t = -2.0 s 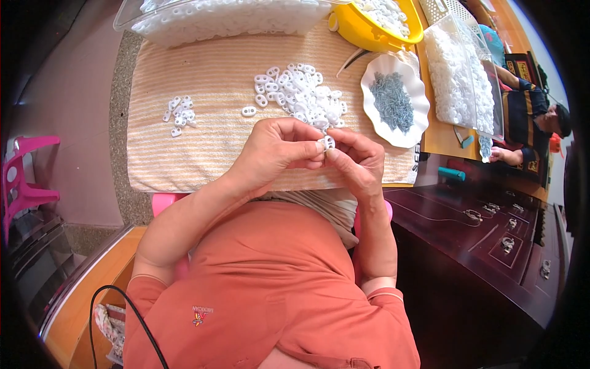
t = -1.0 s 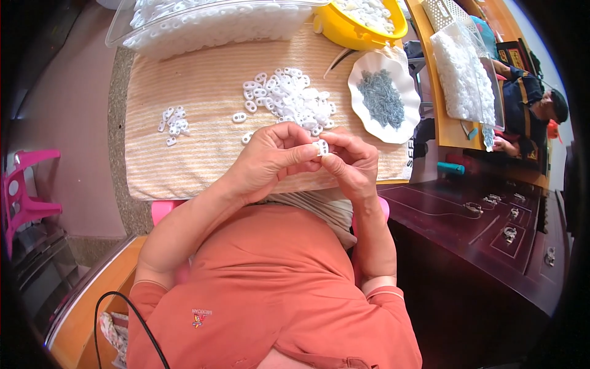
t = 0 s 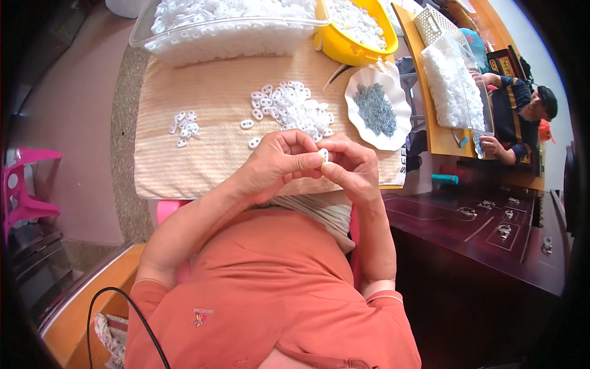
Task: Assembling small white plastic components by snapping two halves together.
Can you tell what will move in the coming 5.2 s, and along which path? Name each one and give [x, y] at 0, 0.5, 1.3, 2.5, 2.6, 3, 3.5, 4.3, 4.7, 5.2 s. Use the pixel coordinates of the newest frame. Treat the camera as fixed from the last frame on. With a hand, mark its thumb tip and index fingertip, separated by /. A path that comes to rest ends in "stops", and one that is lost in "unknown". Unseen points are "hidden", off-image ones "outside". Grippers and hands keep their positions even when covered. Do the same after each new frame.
white plastic cord lock: [324, 155] outside outside hidden hidden hidden hidden hidden hidden hidden
left hand: [317, 155]/[317, 154] [310, 147]/[314, 150] [316, 147]/[316, 150] [316, 144]/[315, 148] [315, 144]/[315, 147] [317, 143]/[316, 147] [319, 144]/[316, 148] [170, 114]/[166, 108] [170, 127]/[168, 122] [176, 128]/[175, 126]
right hand: [324, 167]/[320, 147] outside/[316, 363] outside unknown

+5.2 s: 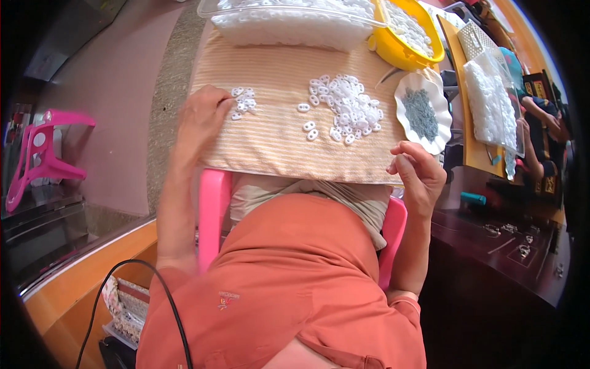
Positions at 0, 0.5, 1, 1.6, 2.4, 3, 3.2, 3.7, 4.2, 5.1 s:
small white plastic insert: hidden [271, 102] [333, 118] [342, 120] hidden hidden hidden hidden [358, 148] [354, 149]
left hand: [230, 103]/[228, 101] [269, 106]/[266, 102] [333, 123]/[336, 115] [344, 121]/[341, 122] [351, 148]/[338, 143] [351, 149]/[348, 142] [350, 147]/[349, 139] [348, 141]/[353, 137] [350, 150]/[356, 141] [352, 150]/[355, 144]
right hand: [401, 160]/[400, 142] [397, 153]/[398, 140] [392, 155]/[394, 143] [412, 148]/[419, 139] [406, 142]/[413, 131] [407, 142]/[412, 134] [408, 142]/[412, 137] [407, 143]/[410, 140] [366, 149]/[364, 146] [364, 153]/[361, 148]

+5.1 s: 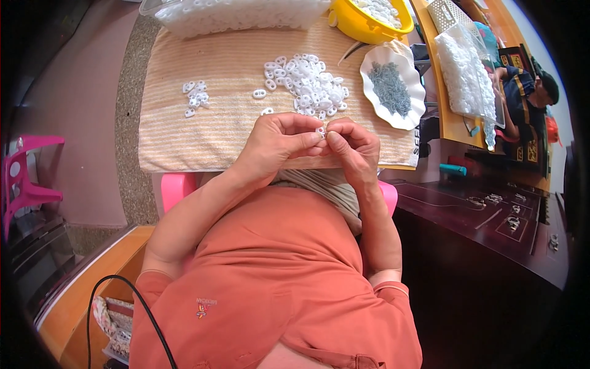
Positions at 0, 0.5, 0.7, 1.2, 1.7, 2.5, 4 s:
right hand: [331, 135]/[328, 130] [330, 137]/[327, 132] [327, 137]/[325, 134] [330, 137]/[328, 134] [331, 138]/[329, 135] [335, 118]/[336, 109] [327, 135]/[322, 119]

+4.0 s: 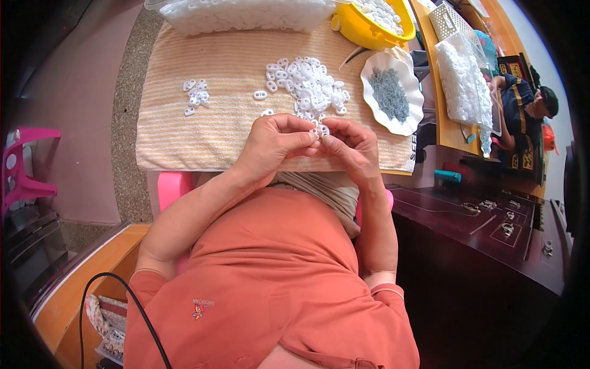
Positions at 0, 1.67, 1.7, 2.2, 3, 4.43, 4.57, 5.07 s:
left hand: [312, 134]/[314, 130] [313, 136]/[314, 132] [313, 136]/[314, 132] [314, 137]/[316, 132] [315, 136]/[315, 133] [321, 139]/[319, 137] [321, 142]/[318, 140] [322, 143]/[320, 142]
right hand: [326, 138]/[322, 122] [329, 141]/[324, 125] [329, 141]/[324, 125] [329, 142]/[324, 125] [328, 144]/[322, 127] [330, 146]/[327, 128] [330, 150]/[328, 130] [329, 153]/[326, 134]

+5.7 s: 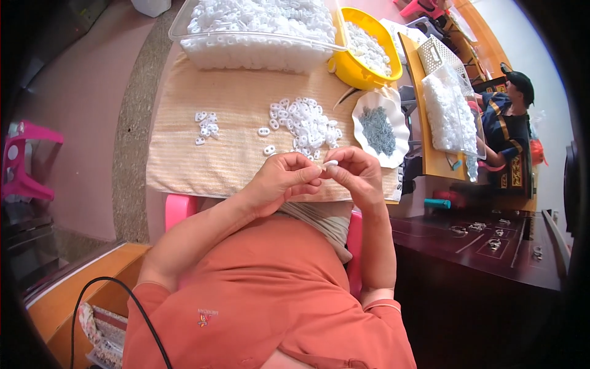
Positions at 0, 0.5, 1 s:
left hand: [317, 169]/[316, 172] [320, 178]/[318, 178] [327, 205]/[318, 203]
right hand: [332, 169]/[332, 160] [373, 77]/[382, 62] [288, 140]/[285, 131]

